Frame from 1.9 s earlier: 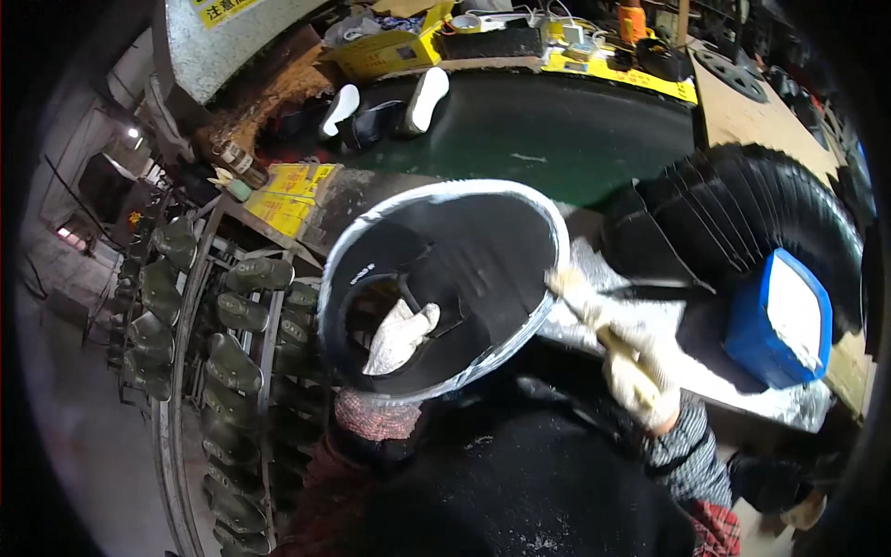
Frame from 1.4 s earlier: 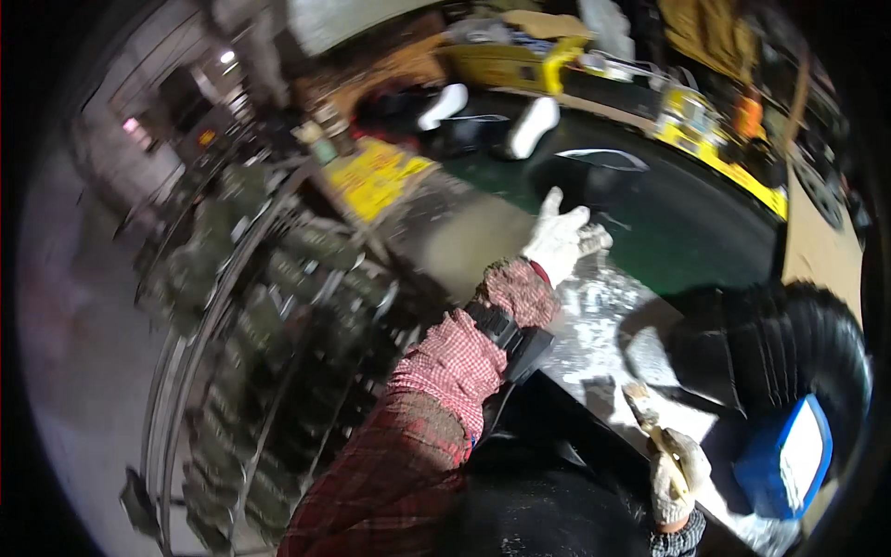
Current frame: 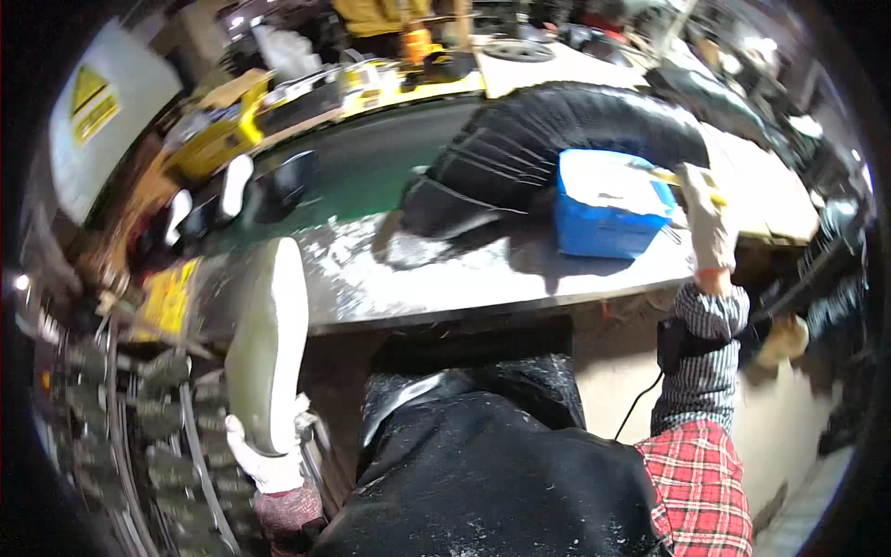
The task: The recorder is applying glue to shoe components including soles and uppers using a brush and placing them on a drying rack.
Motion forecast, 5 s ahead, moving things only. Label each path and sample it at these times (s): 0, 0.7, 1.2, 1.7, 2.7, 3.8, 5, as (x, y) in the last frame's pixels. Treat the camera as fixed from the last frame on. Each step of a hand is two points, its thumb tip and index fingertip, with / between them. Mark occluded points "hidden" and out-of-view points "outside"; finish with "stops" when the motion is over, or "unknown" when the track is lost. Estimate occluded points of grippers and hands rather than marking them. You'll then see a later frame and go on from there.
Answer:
wooden-handled glue brush: (668, 177) (355, 271) (348, 217) (355, 371) (380, 310) (583, 212) (399, 314)
green shoe last with white sole: (269, 345) (361, 348) (393, 343) (385, 317) (326, 301) (273, 175) (273, 175)
black boot upper: hidden hidden hidden hidden hidden (324, 359) (359, 270)
left hand: (227, 414)/(260, 378) (307, 370)/(358, 369) (315, 364)/(356, 351) (316, 363)/(346, 345) (273, 316)/(309, 316) (311, 369)/(329, 357) (318, 286)/(329, 293)
right hand: (685, 185)/(682, 171) (364, 280)/(360, 263) (345, 218)/(351, 222) (365, 355)/(366, 355) (405, 334)/(380, 313) (611, 222)/(602, 206) (405, 319)/(402, 311)

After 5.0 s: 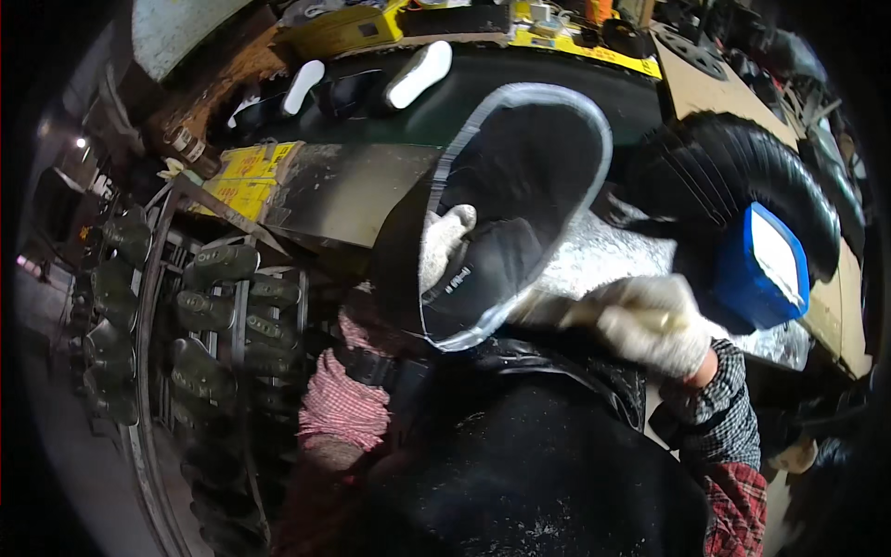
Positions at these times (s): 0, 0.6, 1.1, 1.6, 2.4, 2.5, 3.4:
wooden-handled glue brush: (592, 315) (631, 282) (638, 305) (552, 307) (623, 296) (741, 248) (597, 284)
black boot upper: (494, 216) (455, 237) (458, 82) stops
green shoe last with white sole: hidden hidden hidden (185, 379) (218, 381) (288, 317) (464, 281)
left hand: (462, 226)/(473, 240) (472, 237)/(478, 217) (478, 149)/(478, 135) (243, 327)/(235, 314) (217, 456)/(224, 416) (231, 418)/(266, 356) (409, 319)/(467, 329)
right hand: (603, 327)/(591, 310) (662, 299)/(652, 283) (653, 308)/(650, 300) (575, 307)/(573, 294) (640, 294)/(638, 278) (753, 262)/(750, 244) (624, 289)/(620, 261)

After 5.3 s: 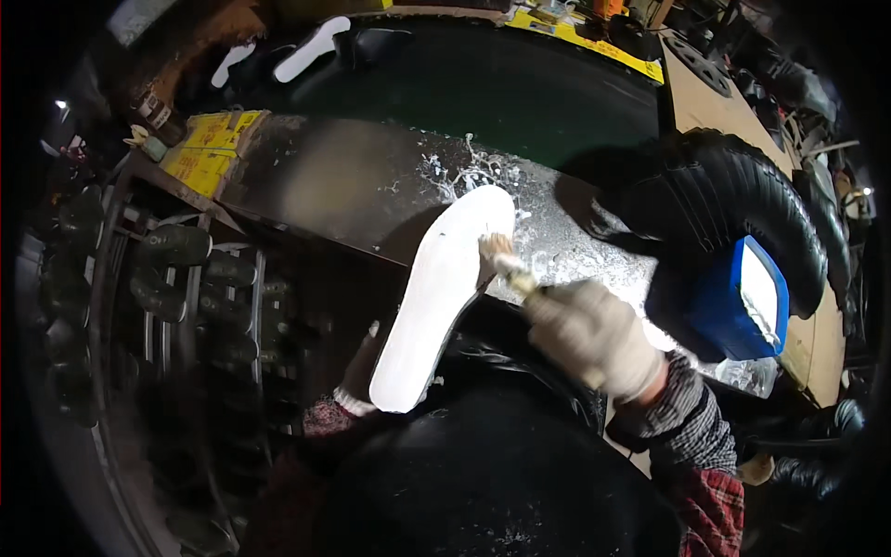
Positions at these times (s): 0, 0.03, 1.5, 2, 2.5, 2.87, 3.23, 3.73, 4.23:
wooden-handled glue brush: (532, 292) (522, 312) (796, 353) (783, 355) (505, 182) (602, 164) (451, 408) (704, 237) (628, 301)
green shoe last with white sole: (439, 297) (438, 296) (369, 48) stops
black boot upper: hidden hidden (632, 196) (352, 262) (416, 258) (405, 233) (472, 185) (444, 228) (399, 55)
left hand: (372, 321)/(424, 325) (372, 320)/(423, 324) (616, 158)/(614, 178) (299, 283)/(335, 254) (420, 282)/(437, 240) (418, 260)/(431, 231) (438, 217)/(445, 219) (442, 266)/(453, 270) (467, 139)/(460, 145)
right hand: (545, 333)/(533, 303) (541, 351)/(528, 322) (797, 376)/(806, 358) (786, 352)/(788, 353) (546, 201)/(531, 169) (615, 183)/(600, 165) (473, 435)/(458, 385) (707, 265)/(708, 245) (638, 316)/(638, 301)

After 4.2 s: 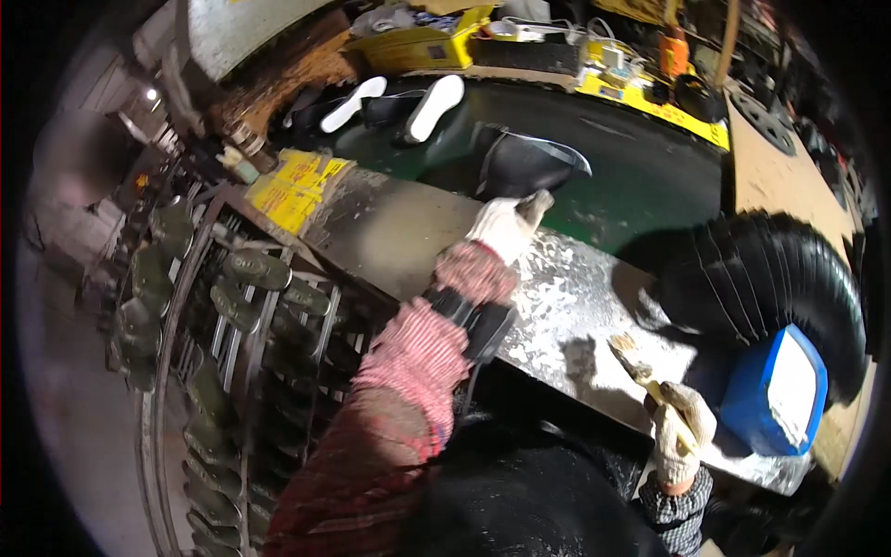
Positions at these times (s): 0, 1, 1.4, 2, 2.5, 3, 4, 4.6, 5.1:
wooden-handled glue brush: (654, 390) (615, 425) (834, 393) (744, 434) (532, 412) (516, 384) (548, 376) (739, 443) (820, 434)
green shoe last with white sole: hidden (201, 389) (421, 324) (466, 359) (471, 356) (475, 360) (464, 357) (502, 141) (502, 141)
black boot upper: hidden hidden hidden hidden hidden hidden hidden (705, 325) (668, 288)
left hand: (528, 212)/(523, 215) (210, 416)/(211, 395) (310, 369)/(388, 342) (408, 361)/(465, 398) (413, 364)/(465, 377) (423, 351)/(476, 370) (419, 352)/(457, 369) (506, 214)/(529, 242) (574, 210)/(606, 208)
right hand: (661, 406)/(665, 390) (625, 422)/(624, 412) (835, 417)/(840, 404) (758, 447)/(753, 432) (548, 389)/(549, 378) (509, 406)/(511, 401) (555, 409)/(547, 385) (729, 478)/(748, 452) (823, 440)/(827, 429)

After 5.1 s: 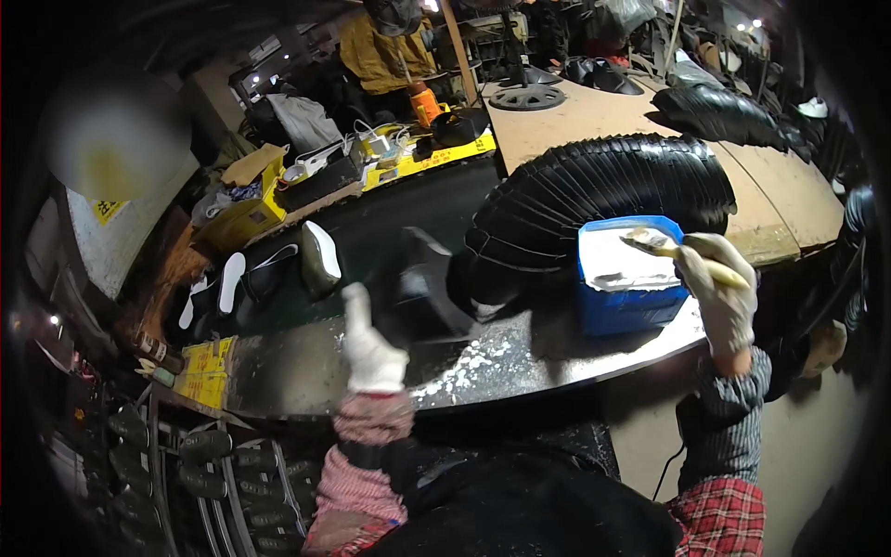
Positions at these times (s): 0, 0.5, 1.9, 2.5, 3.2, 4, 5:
wooden-handled glue brush: (679, 255) (588, 303) (510, 319) (517, 364) (421, 422) (681, 240) (440, 432)
black boot upper: (432, 290) (336, 418) (359, 385) (292, 276) stops
green shoe last with white sole: hidden hidden hidden hidden outside (369, 389) (432, 419)
left hand: (356, 287)/(383, 271) (336, 434)/(360, 429) (367, 391)/(381, 384) (373, 297)/(360, 295) outside (284, 441)/(329, 419) (379, 456)/(413, 450)
right hand: (685, 254)/(687, 244) (617, 299)/(610, 289) (519, 322)/(511, 314) (531, 370)/(529, 357) (432, 410)/(430, 401) (691, 224)/(691, 222) (445, 378)/(438, 374)

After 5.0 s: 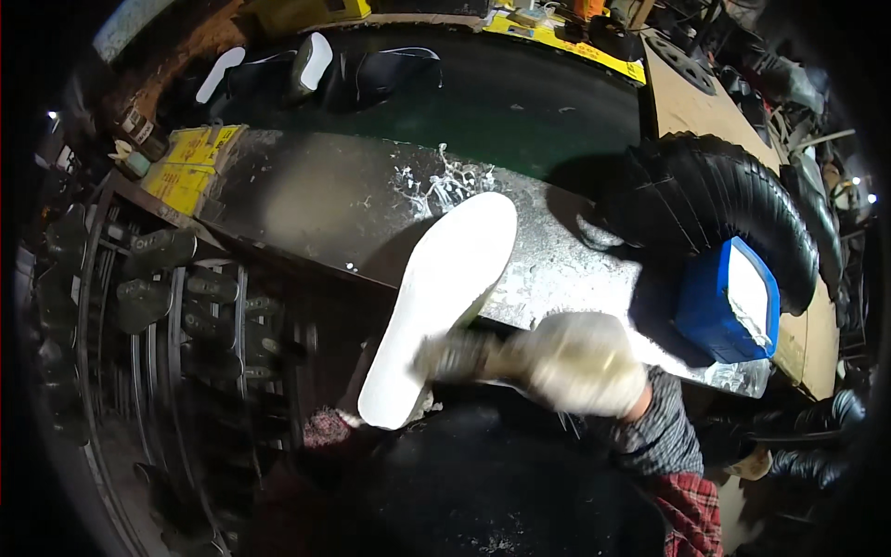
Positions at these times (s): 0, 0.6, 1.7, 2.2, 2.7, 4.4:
wooden-handled glue brush: (508, 359) (471, 417) (607, 314) (751, 360) (773, 342) (699, 295)
green shoe last with white sole: (437, 306) (449, 295) (394, 170) (420, 74) stops
black boot upper: hidden hidden (654, 217) (687, 221) (347, 304) (473, 297)
left hand: (378, 338)/(426, 348) (374, 331)/(422, 327) (336, 188)/(377, 213) (604, 156)/(617, 172) (275, 331)/(301, 327) (446, 306)/(461, 317)
right hand: (548, 298)/(537, 287) (504, 412)/(483, 396) (603, 348)/(617, 314) (752, 381)/(760, 362) (782, 349)/(779, 351) (704, 320)/(716, 291)

